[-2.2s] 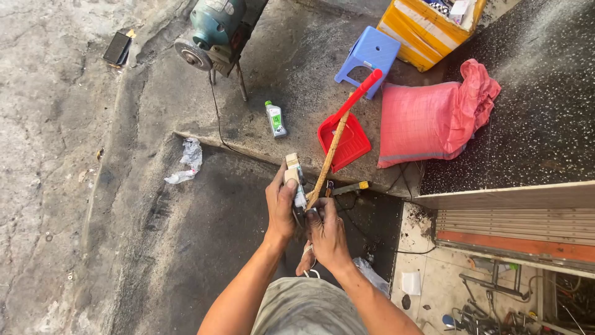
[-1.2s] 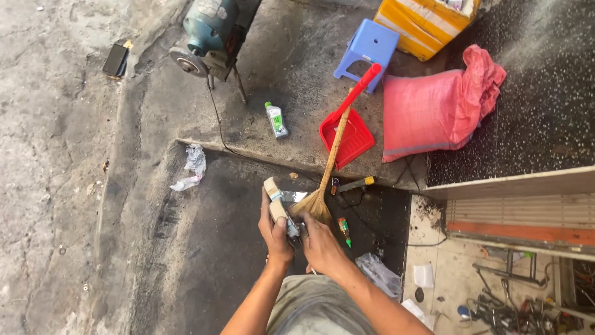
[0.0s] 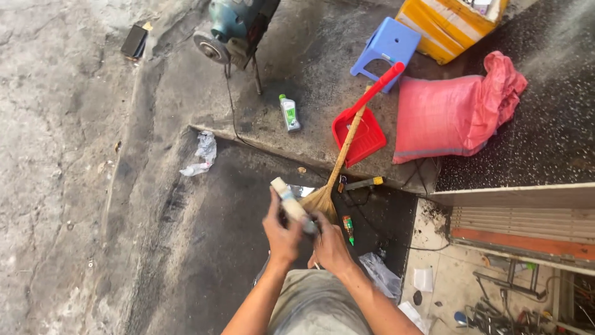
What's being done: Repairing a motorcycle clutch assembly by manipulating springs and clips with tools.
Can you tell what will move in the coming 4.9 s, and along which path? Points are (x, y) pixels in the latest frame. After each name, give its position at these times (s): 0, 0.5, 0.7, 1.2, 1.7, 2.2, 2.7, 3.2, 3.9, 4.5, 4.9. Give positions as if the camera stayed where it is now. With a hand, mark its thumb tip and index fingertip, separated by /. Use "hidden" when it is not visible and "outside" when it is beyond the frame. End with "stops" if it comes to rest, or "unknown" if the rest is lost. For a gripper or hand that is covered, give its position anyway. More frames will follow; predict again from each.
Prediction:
round metal clutch plate with shoes: (294, 208) (285, 219) (281, 225) (266, 234) (311, 214) (314, 226) (302, 211) (352, 135) (326, 6) outside outside
separate curved metal clutch shoe: hidden hidden hidden (385, 243) (382, 197) (345, 197) (346, 194) (368, 171) (346, 10) outside hidden
left hand: (308, 221)/(275, 190) (283, 221)/(273, 201) (267, 209)/(277, 200) (248, 222)/(271, 212) (302, 205)/(317, 206) (308, 218)/(317, 220) (294, 203)/(305, 203) (345, 132)/(340, 118) (304, 2)/(306, 8) outside outside
right hand: (306, 227)/(302, 219) (313, 236)/(307, 228) (327, 217)/(332, 215) (387, 224)/(383, 230) (381, 199)/(381, 195) (348, 185)/(357, 190) (349, 182)/(352, 185) (358, 170)/(350, 166) (336, 9)/(331, 19) outside outside

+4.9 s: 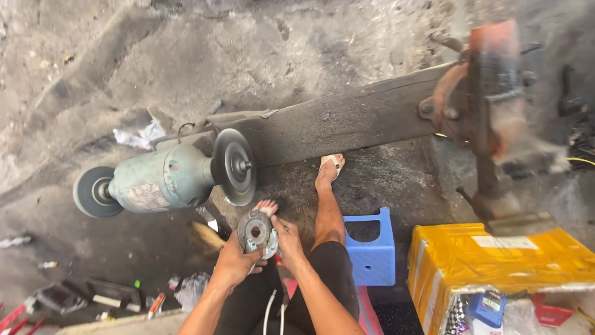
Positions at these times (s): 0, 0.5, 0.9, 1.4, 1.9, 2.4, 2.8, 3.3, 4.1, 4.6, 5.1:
round metal clutch plate with shoes: (256, 233) (256, 218) (256, 220) (248, 227) (261, 223) (254, 221) (262, 218) (268, 201) (271, 207) (267, 196) (268, 214)
separate curved metal clutch shoe: hidden hidden hidden hidden (279, 210) (273, 209) (294, 215) hidden hidden hidden (300, 212)
left hand: (261, 253)/(254, 236) (264, 226)/(255, 223) (261, 236)/(252, 223) (257, 243)/(243, 231) (259, 235)/(258, 212) (251, 234)/(252, 208) (263, 235)/(256, 214) (269, 208)/(267, 207) (273, 209)/(270, 216) (271, 194)/(273, 197) (279, 229)/(265, 226)
right hand: (274, 219)/(266, 224) (269, 207)/(267, 209) (270, 209)/(265, 211) (261, 211)/(257, 215) (270, 202)/(272, 210) (261, 199)/(264, 208) (277, 209)/(275, 208) (284, 181)/(280, 190) (277, 200)/(279, 187) (272, 184)/(270, 175) (284, 215)/(281, 199)

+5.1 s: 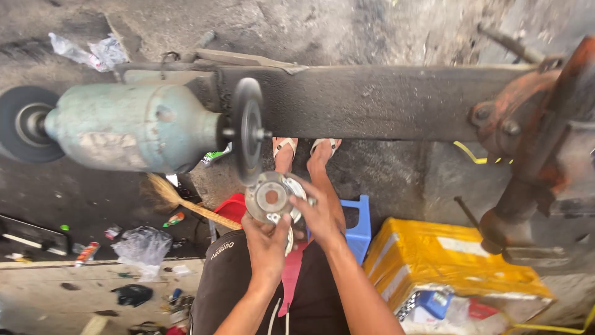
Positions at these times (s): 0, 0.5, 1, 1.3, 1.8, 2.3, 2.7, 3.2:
round metal clutch plate with shoes: (271, 197) (232, 251) (188, 249) (227, 225) (270, 195) (260, 194) (264, 184) (246, 201)
separate curved metal clutch shoe: (311, 201) (255, 247) (198, 244) (239, 224) hidden hidden hidden hidden
left hand: (287, 219)/(265, 210) (242, 269)/(214, 262) (194, 264)/(173, 263) (231, 250)/(216, 243) (277, 212)/(263, 214) (272, 206)/(255, 209) (274, 204)/(256, 205) (263, 215)/(250, 218)
right hand: (292, 202)/(288, 181) (239, 253)/(234, 240) (195, 251)/(193, 234) (231, 228)/(231, 222) (262, 190)/(267, 185) (250, 188)/(256, 183) (258, 187)/(261, 182) (248, 207)/(260, 198)

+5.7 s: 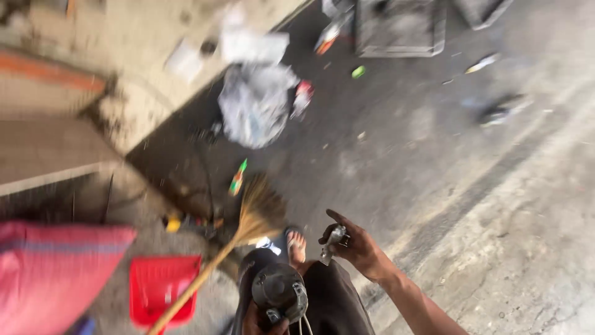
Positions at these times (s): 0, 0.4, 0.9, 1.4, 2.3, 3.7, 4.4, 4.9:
round metal clutch plate with shoes: (277, 289) (364, 136) outside outside hidden hidden hidden hidden
separate curved metal clutch shoe: (333, 242) (485, 113) outside outside hidden hidden hidden hidden
left hand: (285, 325)/(272, 292) (362, 176)/(348, 142) outside outside outside unknown
right hand: (329, 250)/(327, 211) (479, 133)/(475, 88) outside outside unknown

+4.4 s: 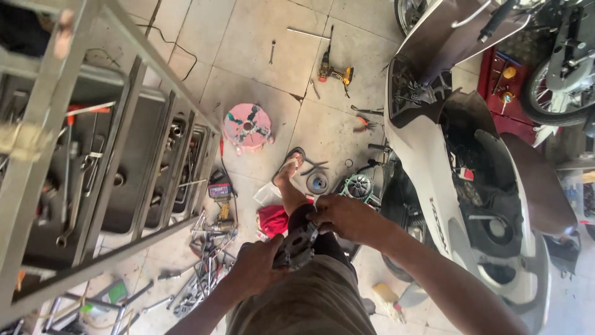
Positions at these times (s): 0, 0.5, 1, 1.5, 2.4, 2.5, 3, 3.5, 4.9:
round metal clutch plate with shoes: (297, 248) (350, 104) (410, 63) (403, 57) (369, 136) (360, 137) (347, 141) (323, 127) (361, 88)
separate curved metal clutch shoe: hidden hidden (426, 67) (416, 69) (382, 144) (371, 145) (354, 148) (336, 137) (369, 77)
left hand: (286, 272)/(281, 240) (331, 122)/(327, 110) (419, 63)/(396, 66) (408, 62)/(391, 59) (371, 138)/(362, 131) (360, 140)/(356, 132) (345, 141)/(347, 143) (324, 131)/(325, 131) (359, 88)/(360, 88)
right hand: (328, 226)/(318, 225) (376, 96)/(362, 83) (430, 72)/(424, 62) (417, 71)/(417, 73) (378, 148)/(385, 150) (368, 149)/(372, 150) (357, 147)/(357, 149) (348, 134)/(336, 132) (406, 96)/(404, 94)

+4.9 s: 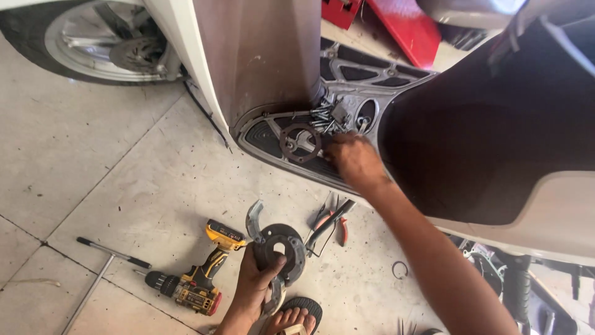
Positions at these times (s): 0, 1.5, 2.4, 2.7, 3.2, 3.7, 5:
round metal clutch plate with shoes: (278, 250) (289, 237) (301, 258) (304, 267) (315, 273) (316, 270) (315, 275)
separate curved metal clutch shoe: (253, 219) (265, 208) (284, 230) (288, 238) (300, 242) (303, 240) (304, 244)
small dark clutch fitting: hidden hidden (335, 235) (338, 243) (344, 255) (349, 266) (331, 264)
left hand: (282, 261)/(273, 247) (295, 252)/(284, 231) (309, 277)/(294, 253) (313, 285)/(296, 260) (322, 289)/(306, 266) (323, 287)/(308, 261) (320, 292)/(307, 268)
right hand: (337, 150)/(327, 149) (344, 143)/(331, 137) (348, 239)/(336, 235) (352, 264)/(341, 240) (367, 258)/(349, 253) (364, 260)/(356, 262) (336, 268)/(329, 265)

